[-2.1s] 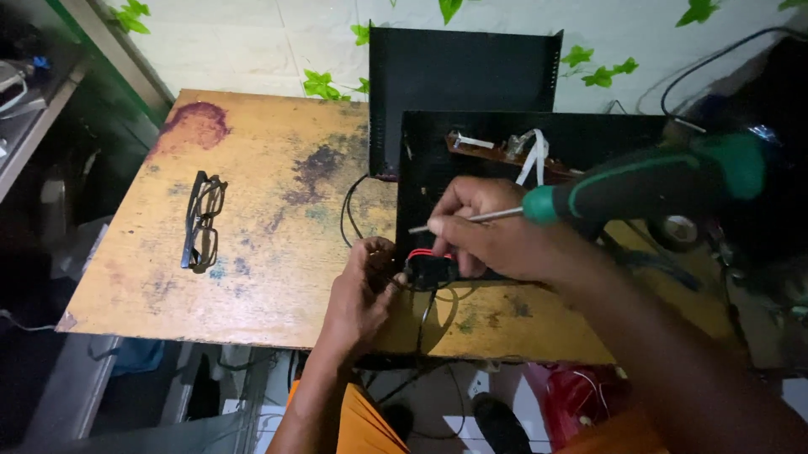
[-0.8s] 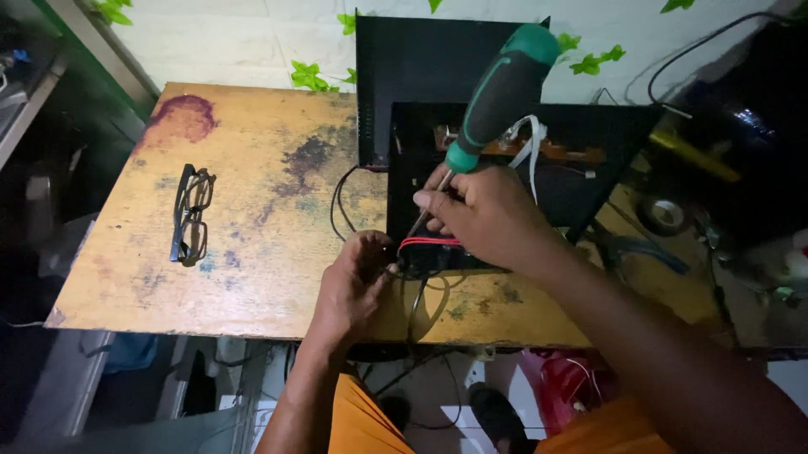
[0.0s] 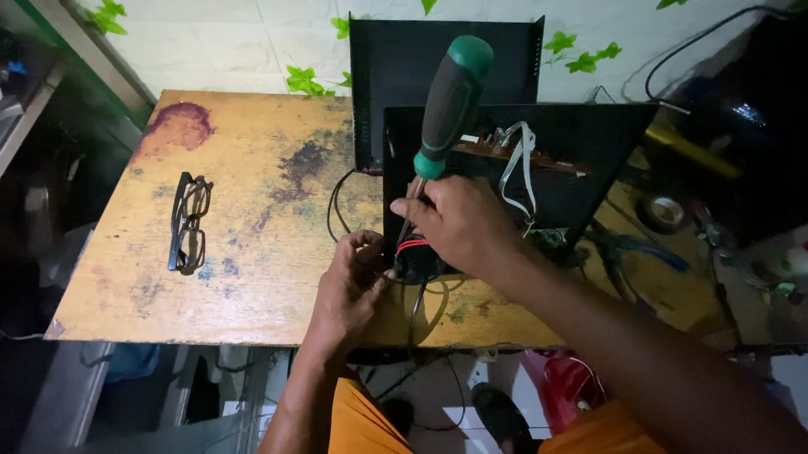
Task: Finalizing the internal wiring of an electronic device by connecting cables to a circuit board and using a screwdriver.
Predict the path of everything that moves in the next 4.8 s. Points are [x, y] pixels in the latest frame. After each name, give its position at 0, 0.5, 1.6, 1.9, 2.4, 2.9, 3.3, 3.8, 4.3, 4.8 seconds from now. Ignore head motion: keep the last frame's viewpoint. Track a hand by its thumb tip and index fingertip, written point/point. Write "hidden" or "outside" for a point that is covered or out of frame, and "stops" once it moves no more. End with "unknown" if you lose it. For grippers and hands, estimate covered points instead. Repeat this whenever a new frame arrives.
green-handled screwdriver: [437, 143] [442, 155] [514, 143] [513, 137] [453, 141] [512, 200] [544, 243] [545, 304] [499, 382] [484, 381]
black device chassis with green circuit board: [502, 187] [506, 190] [491, 187] [469, 189] [475, 196] [470, 208] [485, 208] [496, 209] [498, 200] [499, 198]
red and black wires with white connectors: [413, 245] [426, 243] [401, 251] [370, 256] [361, 264] [362, 271] [364, 275] [363, 281] [378, 275] [419, 268]
left hand: [390, 272]/[379, 239] [390, 272]/[379, 238] [392, 289]/[366, 210] [388, 284]/[360, 210] [389, 289]/[355, 214] [389, 290]/[359, 212] [390, 289]/[361, 217] [387, 287]/[379, 228] [379, 284]/[386, 232] [387, 268]/[387, 225]
right hand: [400, 202]/[426, 229] [400, 211]/[431, 232] [441, 203]/[441, 207] [427, 197]/[435, 203] [399, 214]/[414, 216] [429, 229]/[432, 238] [457, 245]/[456, 244] [460, 280]/[454, 280] [439, 323]/[433, 314] [434, 324]/[426, 308]

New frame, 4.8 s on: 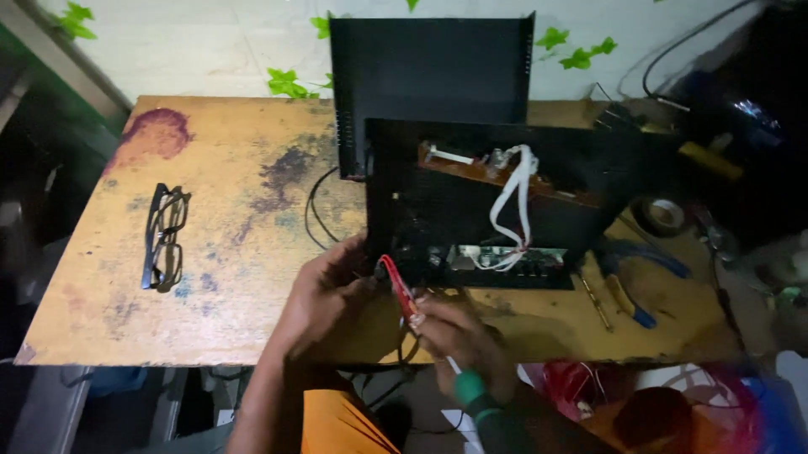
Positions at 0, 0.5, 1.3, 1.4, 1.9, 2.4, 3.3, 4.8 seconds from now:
green-handled screwdriver: [476, 401] [430, 392] [517, 391] [573, 380] [607, 220] [598, 160] [597, 149] [606, 154]
black device chassis with green circuit board: [490, 204] [477, 211] [483, 204] [484, 204] [485, 192] [486, 187] [480, 187] [480, 193]
red and black wires with white connectors: [400, 288] [426, 266] [433, 266] [455, 245] [455, 245] [455, 245] [430, 248] [387, 260]
left hand: [373, 281]/[373, 234] [375, 276]/[389, 247] [373, 281]/[390, 244] [379, 274]/[388, 241] [390, 285]/[389, 238] [394, 281]/[379, 229] [390, 267]/[387, 252] [393, 264]/[377, 257]
right hand: [424, 340]/[415, 323] [401, 352]/[403, 318] [450, 327]/[445, 318] [494, 317]/[495, 302] [599, 252]/[589, 260] [589, 199]/[596, 194] [582, 191]/[593, 189] [591, 193]/[596, 191]

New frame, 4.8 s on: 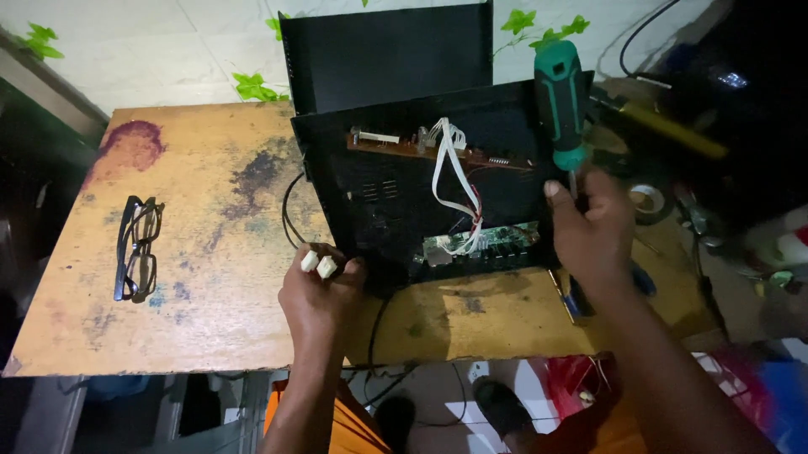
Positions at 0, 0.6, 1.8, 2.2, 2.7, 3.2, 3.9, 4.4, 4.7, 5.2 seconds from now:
green-handled screwdriver: [567, 143] [577, 160] [576, 156] [572, 150] [577, 145] [562, 134] [520, 134] [522, 141] [546, 139] [433, 264]
red and black wires with white connectors: [319, 267] [300, 280] [343, 243] [348, 237] [353, 232] [350, 229] [343, 218] [333, 209] stops
left hand: [355, 265]/[340, 259] [338, 281]/[342, 253] [361, 286]/[358, 276] [357, 288]/[354, 274] [359, 276]/[358, 253] [359, 267]/[346, 253] [350, 240]/[336, 233] [352, 246]/[332, 252] [354, 243]/[334, 250] [346, 254]/[333, 246]
right hand: [554, 184]/[560, 181] [558, 188]/[568, 207] [557, 186]/[567, 173] [554, 188]/[565, 168] [559, 184]/[566, 166] [549, 181]/[558, 168] [525, 179]/[534, 186] [524, 190]/[536, 185] [557, 187]/[569, 180] [460, 285]/[463, 290]

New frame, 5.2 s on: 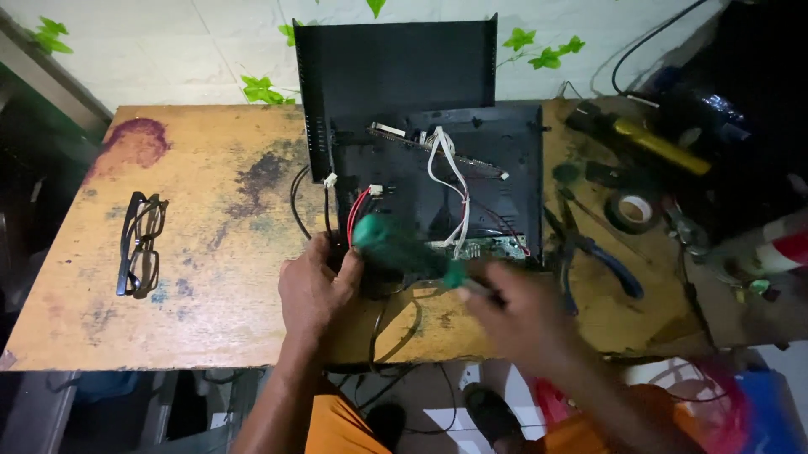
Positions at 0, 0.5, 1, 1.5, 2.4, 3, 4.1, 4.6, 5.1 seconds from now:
green-handled screwdriver: [438, 267] [386, 274] [361, 333] [388, 326] [476, 148] [482, 144] [483, 125] [487, 128] [544, 110]
long narrow brown circuit board: [434, 148] [434, 148] [434, 148] [434, 148] [441, 163] [446, 161] [446, 152] [443, 153] [434, 155]
black cable with plug: [379, 322] [379, 324] [387, 319] [391, 352] [388, 331] stops
left hand: [352, 257]/[338, 248] [354, 256]/[335, 264] [360, 251]/[347, 249] [357, 254]/[343, 258] [362, 258]/[344, 260] [362, 259]/[344, 260] [362, 259]/[343, 264] [362, 259]/[344, 263] [354, 257]/[338, 271]
right hand: [465, 288]/[467, 293] [417, 301]/[418, 277] [415, 349]/[398, 319] [438, 331]/[412, 309] [504, 179]/[508, 172] [510, 176]/[509, 172] [511, 151]/[507, 155] [508, 155]/[516, 147] [489, 164]/[471, 173]

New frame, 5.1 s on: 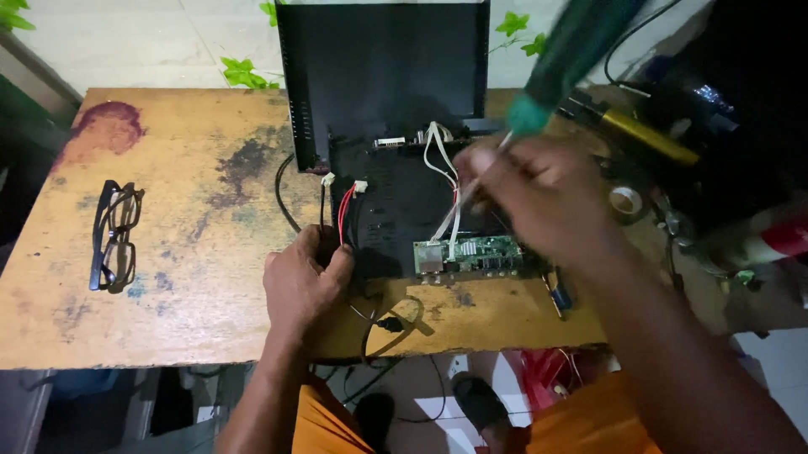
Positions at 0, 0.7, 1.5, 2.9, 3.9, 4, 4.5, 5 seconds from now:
green-handled screwdriver: [540, 96] [469, 139] [401, 135] [491, 82] [595, 176] [585, 181] [556, 183] [751, 199]
right hand: [483, 152]/[465, 161] [405, 174]/[396, 180] [372, 178]/[368, 167] [432, 134]/[424, 131] [509, 217]/[498, 215] [503, 224]/[493, 218] [483, 243]/[477, 232] [625, 225]/[597, 230]

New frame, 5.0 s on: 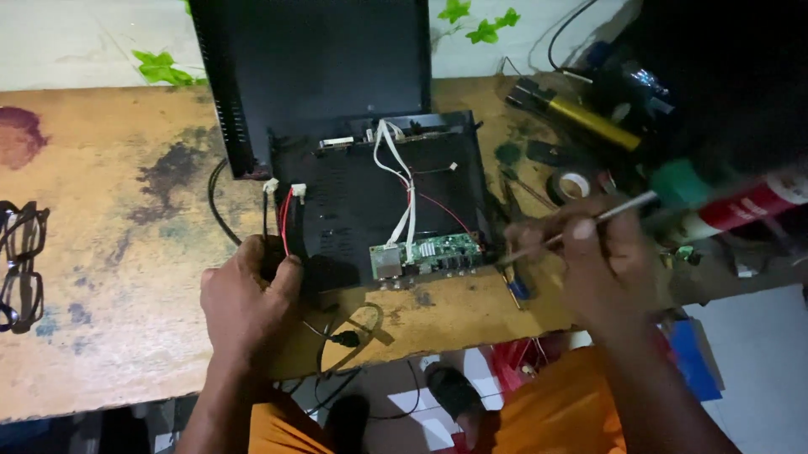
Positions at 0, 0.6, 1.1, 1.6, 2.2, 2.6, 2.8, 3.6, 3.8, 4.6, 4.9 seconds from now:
green-handled screwdriver: [688, 183] [654, 333] [476, 289] [486, 290] [487, 295] [483, 290] [477, 323] [499, 365] [527, 418] [658, 260] [653, 275]
red and black wires with white connectors: [283, 221] [278, 218] [278, 218] [280, 217] [278, 218] [277, 221] [276, 220] [280, 217] [280, 221] [300, 223] [300, 223]
left hand: [295, 263]/[277, 271] [287, 258]/[278, 263] [288, 257]/[278, 260] [298, 256]/[280, 260] [297, 257]/[275, 264] [296, 259]/[275, 265] [295, 259]/[274, 265] [297, 259]/[274, 264] [289, 256]/[273, 239] [388, 304]/[369, 276] [395, 298]/[366, 286]
right hand: [573, 215]/[547, 221] [556, 262]/[527, 248] [489, 229]/[479, 218] [484, 234]/[473, 223] [479, 238]/[467, 230] [491, 235]/[480, 223] [479, 269]/[468, 252] [521, 300]/[501, 270] [518, 338]/[499, 282] [550, 248]/[521, 272] [538, 264]/[512, 279]

